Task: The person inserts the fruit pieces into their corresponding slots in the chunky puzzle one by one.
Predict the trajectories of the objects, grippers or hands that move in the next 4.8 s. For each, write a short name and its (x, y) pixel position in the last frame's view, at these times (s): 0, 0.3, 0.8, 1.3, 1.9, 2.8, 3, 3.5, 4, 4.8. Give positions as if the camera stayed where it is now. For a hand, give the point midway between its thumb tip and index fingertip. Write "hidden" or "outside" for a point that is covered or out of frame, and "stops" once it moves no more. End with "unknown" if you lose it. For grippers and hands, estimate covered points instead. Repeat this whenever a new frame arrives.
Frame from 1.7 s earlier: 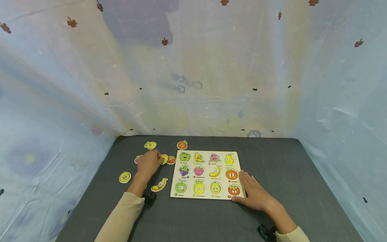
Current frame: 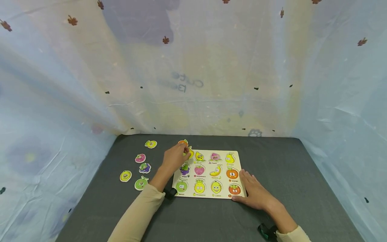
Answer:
yellow pear puzzle piece: (190, 154) (195, 153) (203, 153) (211, 154) (217, 154) (227, 156) (229, 157) (231, 157) stops
left hand: (187, 154) (192, 154) (201, 154) (208, 155) (215, 154) (224, 156) (225, 156) (228, 157) stops

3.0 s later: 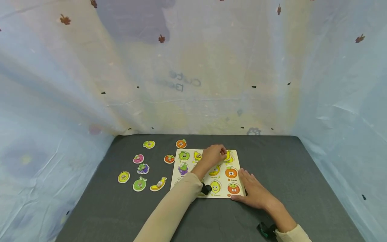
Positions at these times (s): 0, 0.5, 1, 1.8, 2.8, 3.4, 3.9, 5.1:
left hand: (224, 155) (226, 156) (227, 156) (227, 157) (227, 157) (223, 157) (216, 158) (180, 157)

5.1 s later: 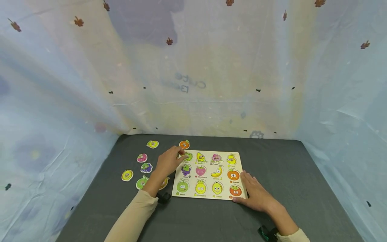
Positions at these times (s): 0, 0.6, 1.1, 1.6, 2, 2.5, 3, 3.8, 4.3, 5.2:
purple grape puzzle piece: (146, 168) (146, 168) (146, 168) (146, 168) (146, 168) (147, 168) (147, 168) (150, 166) (154, 164) (165, 163)
left hand: (183, 158) (165, 161) (153, 163) (145, 165) (143, 168) (142, 170) (142, 170) (145, 168) (150, 165) (162, 164)

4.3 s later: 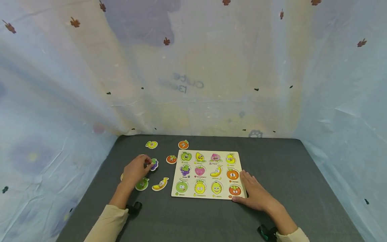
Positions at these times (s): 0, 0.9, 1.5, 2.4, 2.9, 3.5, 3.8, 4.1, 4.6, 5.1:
purple grape puzzle piece: (153, 165) (164, 164) (172, 164) (182, 168) (185, 169) stops
left hand: (149, 166) (161, 165) (169, 167) (179, 169) (182, 170) stops

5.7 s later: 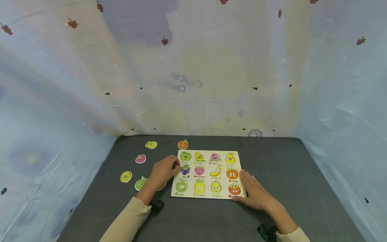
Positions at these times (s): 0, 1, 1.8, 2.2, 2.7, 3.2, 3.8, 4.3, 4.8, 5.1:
left hand: (177, 169) (155, 162) (140, 159) (137, 159) (136, 160) (136, 160) (136, 160) (136, 160) (139, 159) (141, 158)

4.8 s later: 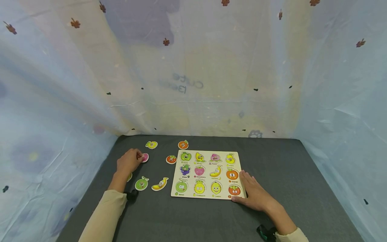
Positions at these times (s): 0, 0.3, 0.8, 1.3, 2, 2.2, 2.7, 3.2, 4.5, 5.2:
pink strawberry puzzle piece: (144, 158) (146, 157) (152, 157) (159, 157) (169, 159) (173, 159) (183, 164) (189, 166) (200, 170) (200, 171)
left hand: (139, 159) (141, 158) (147, 158) (154, 158) (166, 160) (169, 161) (180, 164) (186, 167) (197, 171) (198, 171)

